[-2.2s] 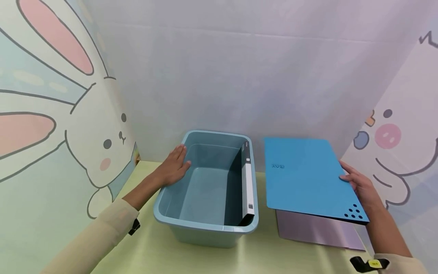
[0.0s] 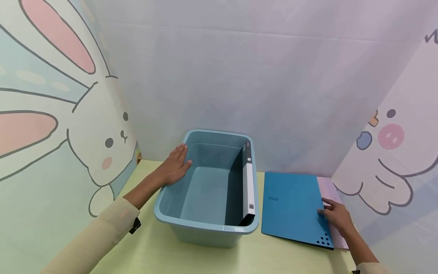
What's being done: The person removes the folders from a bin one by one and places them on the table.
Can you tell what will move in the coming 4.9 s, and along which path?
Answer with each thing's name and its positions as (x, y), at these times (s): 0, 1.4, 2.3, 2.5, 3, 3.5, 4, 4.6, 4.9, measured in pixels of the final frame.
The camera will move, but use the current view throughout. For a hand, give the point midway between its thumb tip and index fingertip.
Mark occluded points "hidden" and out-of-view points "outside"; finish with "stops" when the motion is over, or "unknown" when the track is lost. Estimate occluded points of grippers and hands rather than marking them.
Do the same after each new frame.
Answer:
black folder with white spine label: (240, 185) (240, 185) (240, 185) (240, 185) (240, 185) (240, 185) (236, 185) (231, 184) (228, 185)
right hand: (326, 208) (313, 198) (285, 178) (280, 174) (265, 167) (251, 166) (243, 164) (231, 160) (227, 161)

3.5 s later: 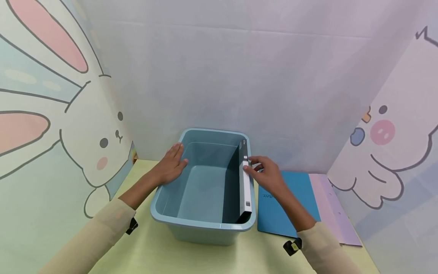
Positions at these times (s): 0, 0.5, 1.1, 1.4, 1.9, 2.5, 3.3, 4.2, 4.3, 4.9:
black folder with white spine label: (235, 183) (233, 183) (228, 183) (225, 183) (230, 184) (229, 179) (234, 172) (249, 171) (253, 170) (279, 163)
right hand: (247, 164) (239, 162) (228, 158) (223, 160) (228, 162) (239, 154) (258, 147) (281, 149) (285, 149) (315, 145)

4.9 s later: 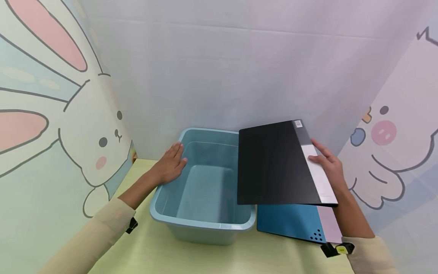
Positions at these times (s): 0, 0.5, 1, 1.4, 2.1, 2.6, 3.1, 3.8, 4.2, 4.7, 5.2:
black folder with white spine label: (280, 164) (301, 165) (294, 181) (282, 192) (276, 202) stops
right hand: (316, 146) (340, 151) (327, 166) (308, 178) (300, 193) (300, 200) (300, 202) (300, 200) (298, 194) (295, 190) unknown

